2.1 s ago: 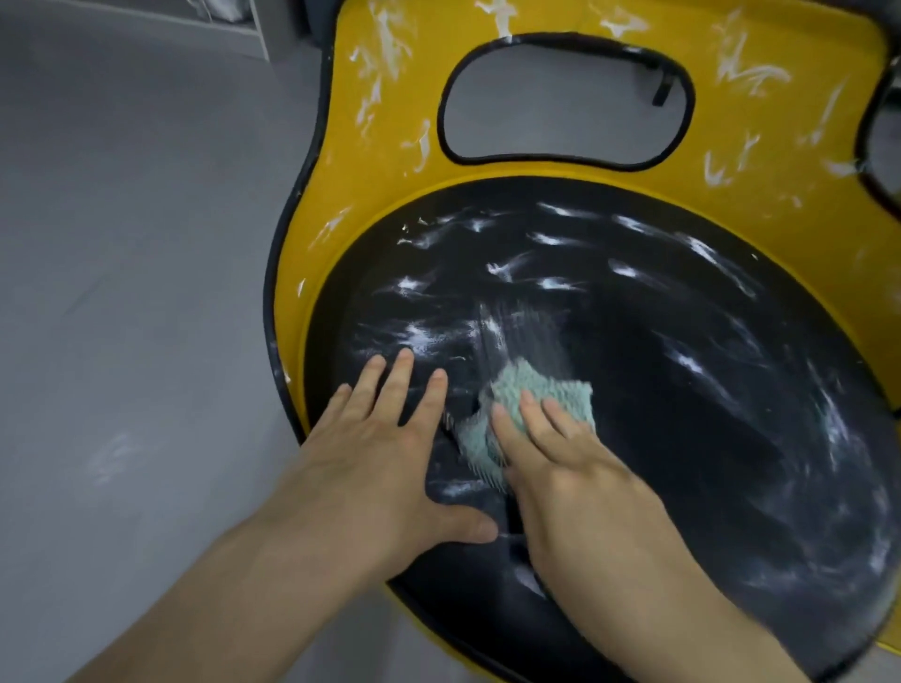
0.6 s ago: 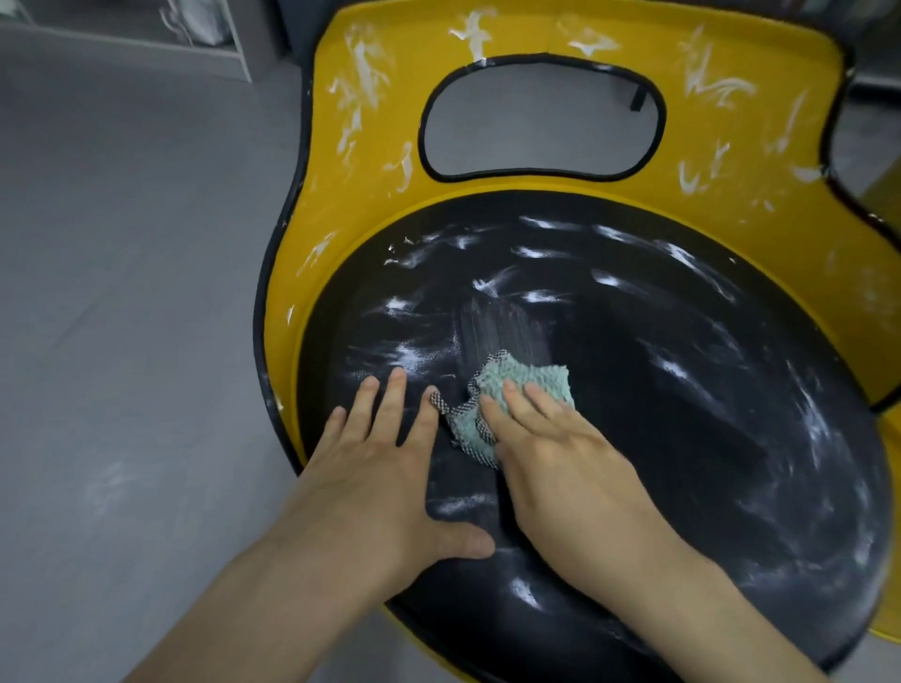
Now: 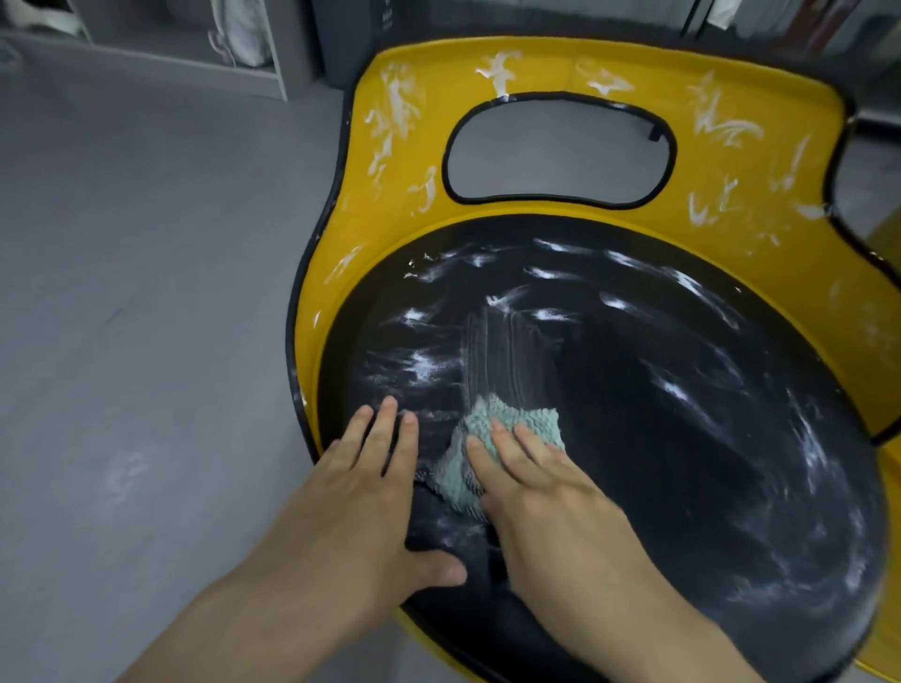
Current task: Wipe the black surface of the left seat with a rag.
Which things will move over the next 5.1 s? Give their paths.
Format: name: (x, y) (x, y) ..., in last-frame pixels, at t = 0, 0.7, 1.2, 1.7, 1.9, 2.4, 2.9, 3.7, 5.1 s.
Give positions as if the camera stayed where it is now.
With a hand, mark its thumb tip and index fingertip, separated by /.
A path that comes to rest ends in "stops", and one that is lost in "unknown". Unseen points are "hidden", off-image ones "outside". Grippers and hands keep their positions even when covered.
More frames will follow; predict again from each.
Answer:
light green rag: (496, 449) (473, 398) (466, 376) (465, 438) (528, 542) (523, 527) (500, 530) (439, 394) (409, 473)
left hand: (470, 554)/(411, 394) (472, 565)/(421, 398) (460, 575)/(423, 400) (457, 578)/(423, 404) (458, 585)/(423, 405) (463, 584)/(422, 402) (462, 569)/(403, 407) (464, 573)/(393, 400) (459, 592)/(350, 426)
right hand: (498, 522)/(480, 455) (466, 458)/(447, 376) (467, 411)/(442, 344) (453, 514)/(439, 418) (555, 609)/(508, 543) (533, 599)/(504, 518) (509, 601)/(471, 528) (438, 421)/(404, 375) (427, 526)/(367, 464)

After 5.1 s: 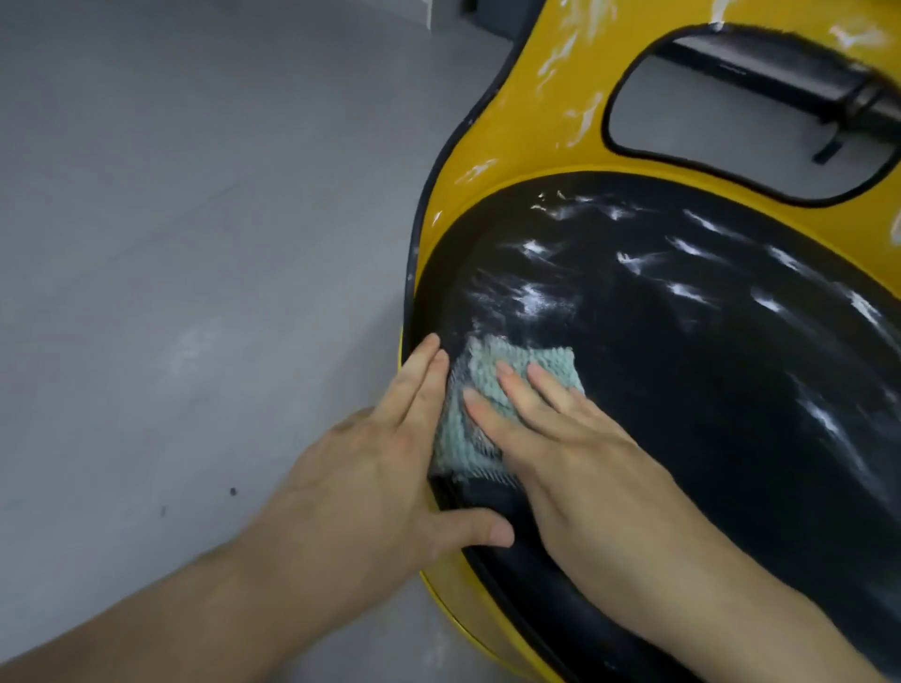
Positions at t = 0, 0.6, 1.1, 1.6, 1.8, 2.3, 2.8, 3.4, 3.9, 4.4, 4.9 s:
light green rag: (501, 400) (511, 415) (502, 445) (506, 432) (480, 384) (469, 339) (473, 394) (490, 447) (465, 408) (484, 343) (476, 329)
left hand: (532, 539)/(453, 329) (529, 546)/(449, 340) (523, 547)/(450, 342) (510, 555)/(444, 383) (496, 581)/(409, 399) (503, 561)/(406, 383) (494, 563)/(401, 372) (492, 542)/(401, 367) (491, 547)/(405, 375) (494, 543)/(410, 365) (510, 559)/(426, 354)
right hand: (505, 461)/(458, 376) (522, 495)/(474, 405) (493, 543)/(458, 469) (526, 482)/(475, 436) (509, 444)/(444, 384) (492, 387)/(429, 299) (502, 529)/(452, 418) (525, 525)/(463, 453) (479, 532)/(435, 426) (519, 397)/(453, 311) (490, 399)/(443, 310)

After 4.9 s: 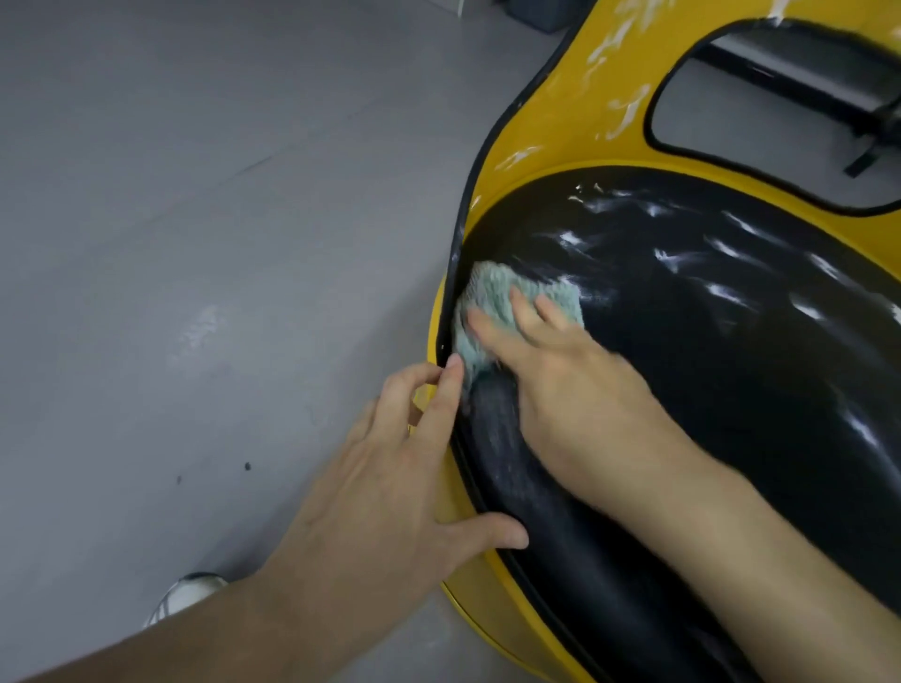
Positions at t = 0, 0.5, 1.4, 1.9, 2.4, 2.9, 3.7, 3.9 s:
light green rag: (512, 315) (560, 378) (596, 298) (581, 240) (606, 303) (618, 396) (583, 298) (580, 244)
left hand: (546, 546)/(466, 335) (579, 550)/(513, 317) (613, 435)/(542, 294) (609, 427)/(540, 278) (602, 437)/(535, 275) (585, 440)/(531, 271) stops
right hand: (522, 387)/(479, 294) (596, 439)/(536, 383) (605, 359)/(564, 286) (596, 284)/(562, 214) (619, 348)/(582, 264) (652, 408)/(572, 405) (611, 334)/(564, 288) (589, 289)/(553, 234)

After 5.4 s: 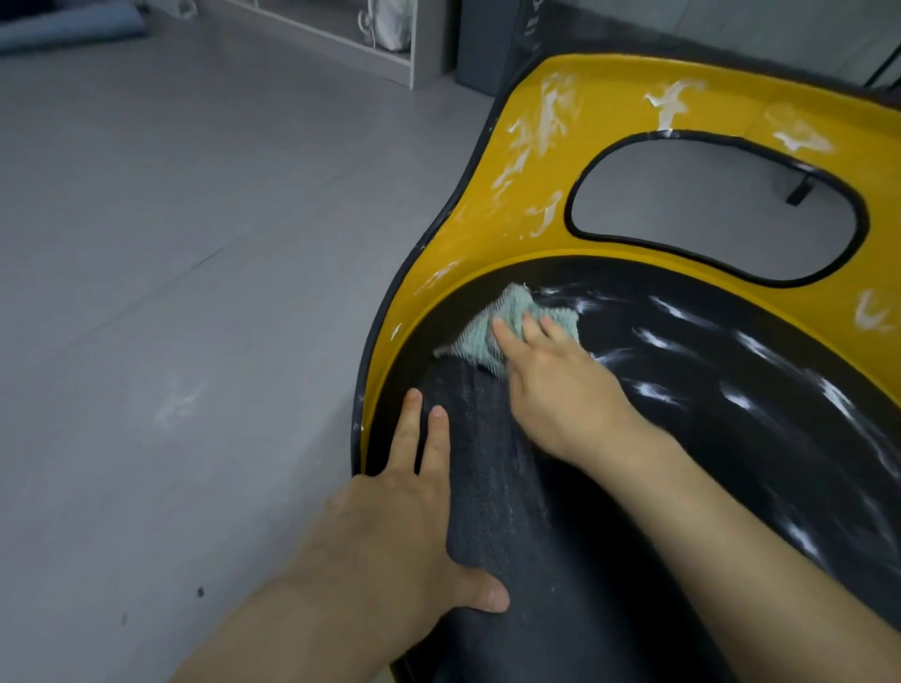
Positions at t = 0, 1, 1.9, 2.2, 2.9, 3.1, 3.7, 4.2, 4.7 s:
light green rag: (512, 331) (531, 474) (493, 372) (525, 409) (560, 354) (538, 298) (536, 316) (529, 322) (521, 303)
left hand: (508, 594)/(448, 395) (509, 593)/(445, 391) (503, 584)/(447, 392) (505, 584)/(449, 393) (564, 463)/(484, 335) (571, 444)/(485, 321) (557, 416)/(482, 295) (548, 394)/(471, 282) (549, 396)/(473, 284)
right hand: (518, 360)/(506, 302) (542, 530)/(508, 463) (501, 417)/(481, 359) (535, 456)/(518, 405) (563, 382)/(551, 331) (545, 316)/(532, 274) (537, 346)/(521, 288) (537, 344)/(511, 296) (520, 330)/(498, 283)

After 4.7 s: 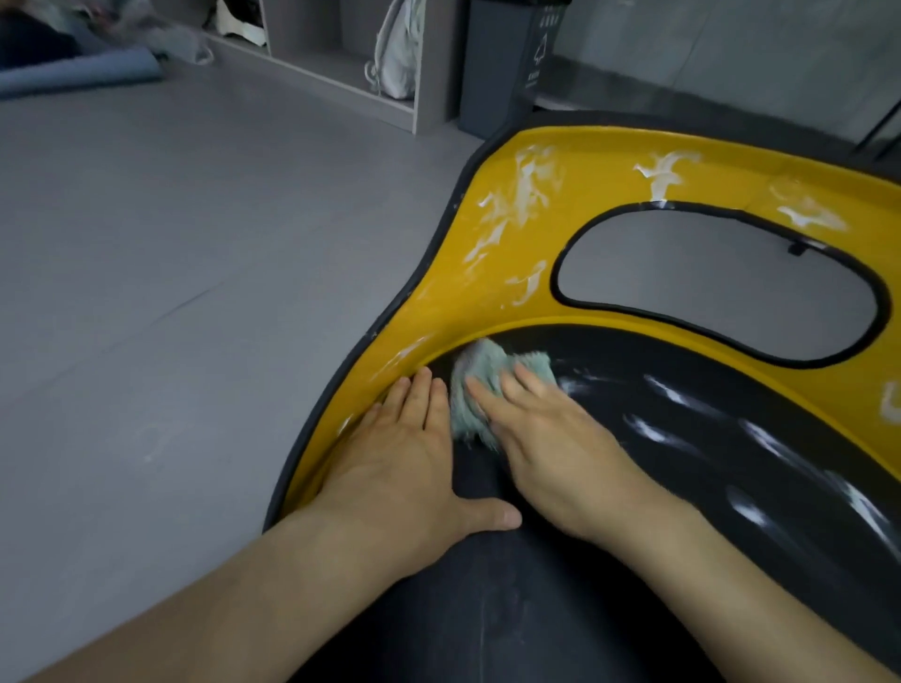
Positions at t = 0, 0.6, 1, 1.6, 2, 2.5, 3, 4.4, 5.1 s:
light green rag: (496, 387) (512, 353) (555, 370) (570, 357) (563, 355) (541, 341) (516, 345) (622, 405) (648, 506)
left hand: (522, 509)/(441, 364) (528, 510)/(443, 363) (529, 508)/(442, 361) (528, 511)/(442, 363) (533, 511)/(446, 362) (531, 510)/(442, 363) (534, 519)/(444, 364) (575, 523)/(547, 365) (572, 545)/(574, 398)
right hand: (494, 419)/(471, 362) (522, 371)/(505, 323) (568, 403)/(547, 347) (581, 387)/(570, 340) (575, 377)/(563, 322) (553, 364)/(538, 316) (529, 370)/(517, 319) (636, 447)/(619, 389) (630, 540)/(627, 495)

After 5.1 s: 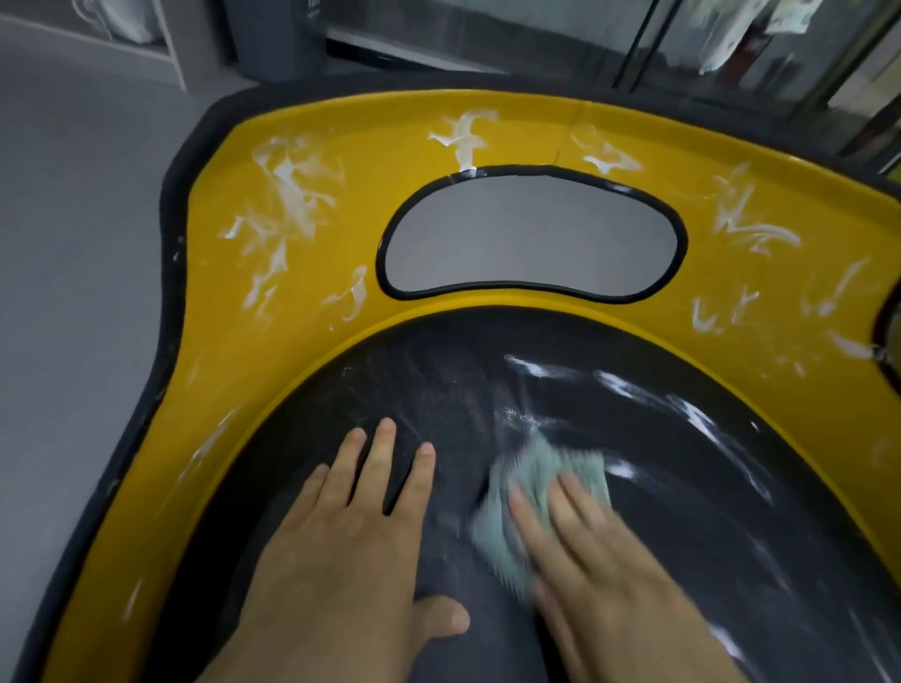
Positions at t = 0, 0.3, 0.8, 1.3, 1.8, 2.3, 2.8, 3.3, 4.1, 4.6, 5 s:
light green rag: (538, 504) (510, 433) (511, 436) (519, 445) (518, 410) (527, 403) (517, 389) (518, 369) (597, 503) (594, 479) (584, 487)
left hand: (476, 589)/(440, 420) (478, 590)/(447, 420) (478, 594)/(447, 418) (486, 591)/(444, 408) (504, 575)/(452, 395) (519, 562)/(454, 384) (522, 560)/(456, 381) (524, 560)/(454, 382) (533, 557)/(462, 380) stops
right hand: (529, 554)/(518, 494) (512, 473)/(504, 415) (508, 487)/(492, 422) (512, 498)/(504, 433) (514, 448)/(505, 400) (524, 445)/(512, 392) (515, 431)/(503, 381) (516, 400)/(506, 353) (611, 528)/(577, 499) (607, 517)/(577, 472) (584, 534)/(556, 478)

